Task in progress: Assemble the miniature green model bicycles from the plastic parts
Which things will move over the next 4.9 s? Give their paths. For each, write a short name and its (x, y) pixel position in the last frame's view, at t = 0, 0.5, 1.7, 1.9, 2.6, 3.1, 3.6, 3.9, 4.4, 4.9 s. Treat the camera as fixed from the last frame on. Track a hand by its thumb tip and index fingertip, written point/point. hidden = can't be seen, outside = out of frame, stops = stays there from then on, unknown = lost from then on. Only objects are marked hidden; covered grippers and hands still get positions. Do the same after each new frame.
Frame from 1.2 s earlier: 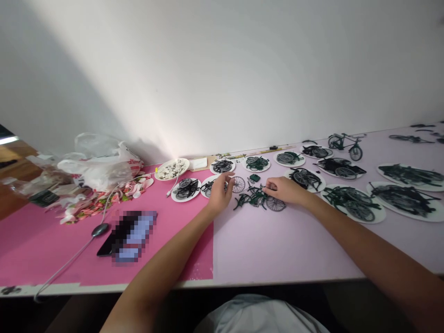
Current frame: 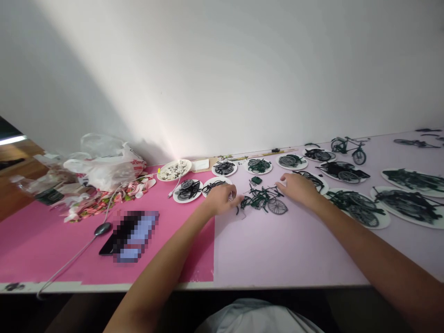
small black spoked wheel: (232, 197) (233, 210) (235, 210) (235, 209) (234, 207) (234, 206) (240, 200) (242, 200) stops
left hand: (241, 197)/(234, 200) (241, 219)/(233, 205) (241, 216)/(233, 204) (242, 217)/(233, 205) (238, 214)/(233, 201) (247, 212)/(242, 195) (240, 193)/(244, 189) (241, 193)/(242, 192) (243, 197)/(246, 193) (243, 195)/(247, 192)
right hand: (278, 183)/(282, 183) (274, 182)/(275, 185) (261, 189)/(260, 191) (253, 206)/(245, 207) (252, 210)/(244, 215) (247, 201)/(251, 207) (250, 195)/(255, 201) (248, 198)/(253, 203) (249, 199)/(252, 203) (248, 202)/(257, 207)

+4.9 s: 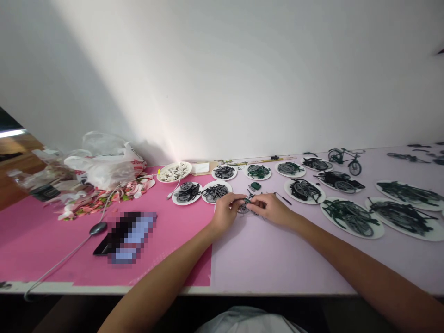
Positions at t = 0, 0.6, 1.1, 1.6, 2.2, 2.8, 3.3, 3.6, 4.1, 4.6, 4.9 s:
left hand: (242, 200)/(246, 197) (243, 199)/(245, 195) (244, 198)/(245, 196) (250, 206)/(245, 193) (252, 215)/(247, 197) (245, 204)/(241, 192) (244, 202)/(240, 191) (245, 205)/(242, 194) (247, 207)/(244, 197) stops
right hand: (247, 207)/(256, 212) (248, 207)/(260, 213) (247, 207)/(259, 212) (251, 198)/(259, 206) (251, 199)/(258, 211) (256, 193)/(258, 203) (257, 194)/(260, 201) (259, 193)/(257, 195) (261, 213)/(268, 210) (259, 212)/(264, 214) (259, 202)/(261, 204)

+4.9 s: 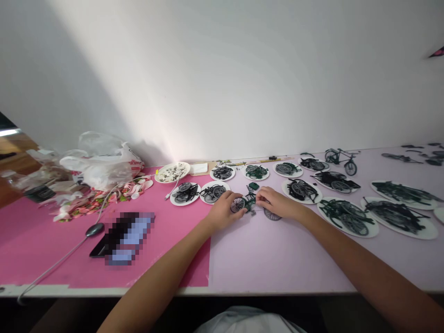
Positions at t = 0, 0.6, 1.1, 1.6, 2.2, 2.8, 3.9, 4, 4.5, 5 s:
left hand: (246, 210)/(244, 198) (246, 211)/(244, 198) (247, 208)/(242, 198) (238, 197)/(240, 196) (244, 201)/(239, 194) (245, 201)/(240, 197) (252, 218)/(245, 194) (252, 219)/(248, 195) (253, 221)/(247, 196) (252, 216)/(245, 192)
right hand: (257, 202)/(259, 204) (262, 190)/(257, 192) (261, 189)/(256, 192) (251, 196)/(252, 196) (248, 200)/(249, 200) (247, 201)/(247, 201) (250, 195)/(253, 200) (249, 197)/(252, 202) (248, 199)/(249, 204) (247, 200)/(252, 205)

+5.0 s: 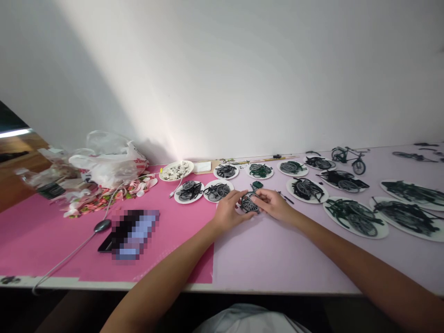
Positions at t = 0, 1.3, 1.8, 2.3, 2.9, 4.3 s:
small black spoked wheel: (248, 203) (247, 205) (247, 201) (243, 197) (241, 196) (244, 200)
left hand: (256, 214)/(249, 191) (257, 216)/(252, 193) (255, 210)/(248, 188) (250, 206)/(241, 186) (247, 204)/(241, 184) (250, 210)/(247, 191)
right hand: (251, 198)/(256, 204) (250, 201)/(259, 209) (258, 192)/(258, 204) (253, 209)/(256, 207) (256, 203)/(256, 203) (251, 197)/(253, 201)

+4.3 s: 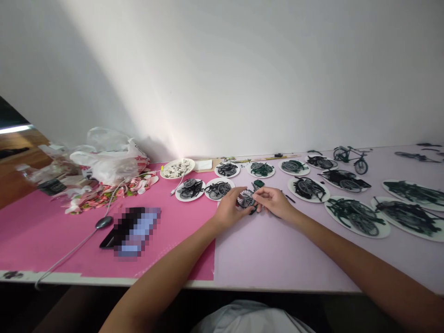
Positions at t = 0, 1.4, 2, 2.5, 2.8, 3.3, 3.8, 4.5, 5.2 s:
small black spoked wheel: (246, 199) (248, 201) (248, 202) (248, 203) (246, 203) (245, 206) (237, 205) (239, 208) (237, 209)
left hand: (252, 208)/(248, 189) (251, 214)/(252, 187) (253, 212)/(252, 190) (253, 213)/(253, 189) (256, 211)/(252, 193) (250, 212)/(253, 198) (245, 208)/(243, 203) (243, 212)/(251, 200) (239, 214)/(237, 215)
right hand: (252, 196)/(254, 199) (253, 197)/(254, 188) (253, 197)/(253, 192) (253, 196)/(252, 192) (252, 200)/(251, 193) (255, 194)/(253, 194) (277, 214)/(277, 204) (280, 211)/(279, 202) (279, 216)/(275, 201)

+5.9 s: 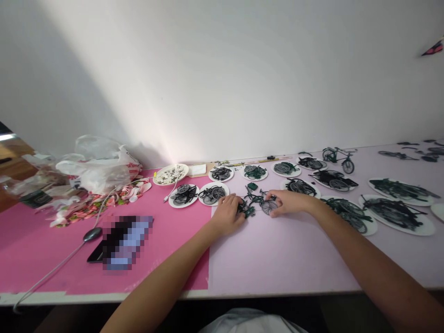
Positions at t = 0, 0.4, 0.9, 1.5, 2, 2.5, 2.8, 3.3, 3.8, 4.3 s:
left hand: (242, 216)/(245, 206) (248, 218)/(246, 207) (248, 218)/(247, 207) (249, 218)/(248, 206) (241, 207)/(247, 200) (234, 202)/(238, 202) (236, 203)/(239, 199) (239, 204)/(242, 203) stops

